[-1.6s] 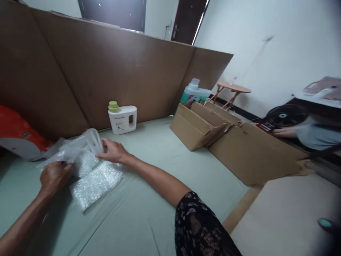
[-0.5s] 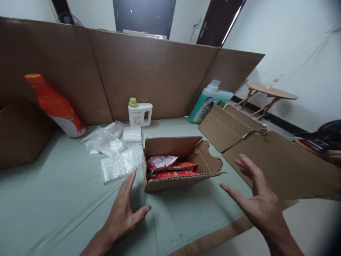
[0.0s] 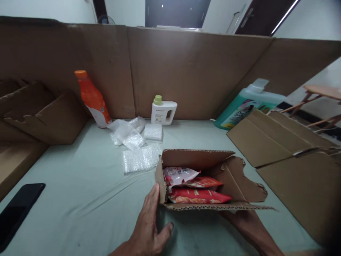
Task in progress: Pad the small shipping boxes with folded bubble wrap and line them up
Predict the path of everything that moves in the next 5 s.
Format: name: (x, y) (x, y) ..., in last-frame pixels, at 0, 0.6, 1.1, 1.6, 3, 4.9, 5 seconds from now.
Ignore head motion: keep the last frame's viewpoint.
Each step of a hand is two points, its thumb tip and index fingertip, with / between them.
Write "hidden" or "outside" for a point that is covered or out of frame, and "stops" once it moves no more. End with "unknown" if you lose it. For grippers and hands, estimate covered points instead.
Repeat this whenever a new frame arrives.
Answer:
small cardboard box of red snack packets: (202, 183) (140, 179) (142, 167) (143, 155) (138, 143) (146, 146) (146, 143)
small folded bubble wrap piece: (153, 132) (153, 132) (166, 130) hidden hidden hidden hidden
left hand: (166, 221)/(157, 186) (112, 203)/(109, 188) unknown
right hand: (214, 201)/(212, 194) (174, 168)/(171, 161) (173, 131)/(176, 125) unknown

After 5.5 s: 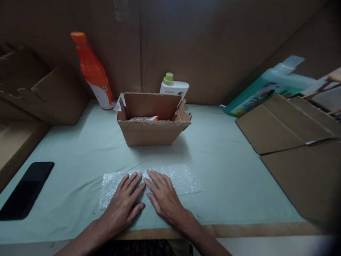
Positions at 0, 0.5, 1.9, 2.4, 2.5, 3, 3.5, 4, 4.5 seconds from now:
long bubble wrap strip: (149, 185) (145, 185) (155, 186) (150, 188) (150, 187) (153, 189) (143, 205) (154, 214) (179, 99)
left hand: (139, 199)/(146, 183) (108, 190)/(104, 184) (144, 196)/(145, 176) (142, 210)/(148, 198) (143, 201)/(147, 188) (144, 198)/(146, 186) (141, 202)/(137, 182) (153, 213)/(153, 178) (133, 134)/(141, 131)
right hand: (155, 190)/(146, 178) (185, 171)/(186, 163) (166, 222)/(160, 209) (163, 209)/(157, 202) (164, 209)/(160, 198) (158, 206)/(153, 196) (153, 204)/(150, 199) (159, 210)/(158, 208) (193, 104)/(188, 100)

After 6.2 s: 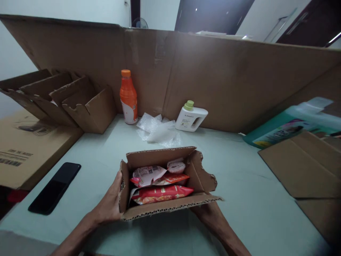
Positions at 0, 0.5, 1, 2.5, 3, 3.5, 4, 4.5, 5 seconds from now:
small cardboard box of red snack packets: (165, 182) (138, 168) outside hidden hidden hidden hidden hidden (16, 133)
small cardboard box of white and purple packs: (301, 165) (301, 165) (301, 165) (301, 165) (328, 174) (260, 168) (215, 175) (179, 162) (182, 162)
wide bubble wrap sheet: (157, 129) (157, 129) (157, 129) (157, 129) (157, 129) (157, 129) (157, 129) (157, 129) (152, 124)
left hand: (132, 206)/(126, 166) (115, 210)/(104, 165) unknown
right hand: (186, 197)/(185, 198) (155, 183)/(158, 174) (38, 134)/(41, 122) (203, 195)/(196, 191) outside (275, 174)/(272, 174) (243, 202)/(244, 183) (194, 185)/(195, 183) (203, 183)/(203, 183)

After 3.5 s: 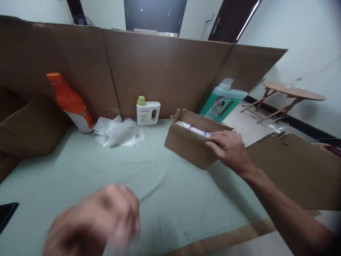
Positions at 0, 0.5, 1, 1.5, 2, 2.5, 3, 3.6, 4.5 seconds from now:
small cardboard box of white and purple packs: (196, 139) (167, 156) (134, 155) (143, 154) (142, 152) (122, 157) stops
wide bubble wrap sheet: (120, 132) (120, 132) (120, 132) (112, 125) (19, 113) (114, 214) (120, 219) (134, 216) (136, 225)
left hand: (125, 211)/(123, 192) (146, 180)/(137, 157) (114, 178)/(111, 167) (92, 130)/(92, 133) (9, 123)/(5, 121) outside outside (108, 250)/(111, 215) (102, 226)/(104, 225)
right hand: (205, 140)/(205, 140) (191, 170)/(192, 155) (154, 171)/(157, 169) (165, 166)/(167, 166) (164, 165)/(164, 162) (143, 227)/(140, 200) (143, 194)/(137, 187) (157, 237)/(152, 214) (156, 220)/(156, 219)

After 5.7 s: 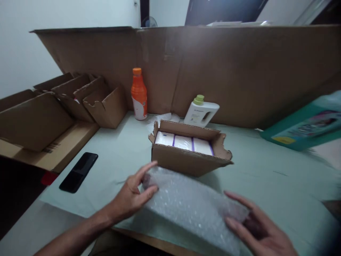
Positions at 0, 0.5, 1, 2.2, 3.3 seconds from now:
small cardboard box of white and purple packs: (189, 151) (190, 152) (191, 150) (201, 139) (54, 125)
wide bubble wrap sheet: (194, 208) (190, 139) (187, 144) (195, 131) (195, 131)
left hand: (154, 187)/(157, 168) (166, 130)/(170, 130) (168, 128)/(167, 127) (169, 156)/(162, 138) (62, 152)/(35, 143)
right hand: (229, 211)/(228, 188) (215, 138)/(212, 141) (213, 137)/(210, 135) (214, 168)/(221, 172) (84, 122)/(87, 109)

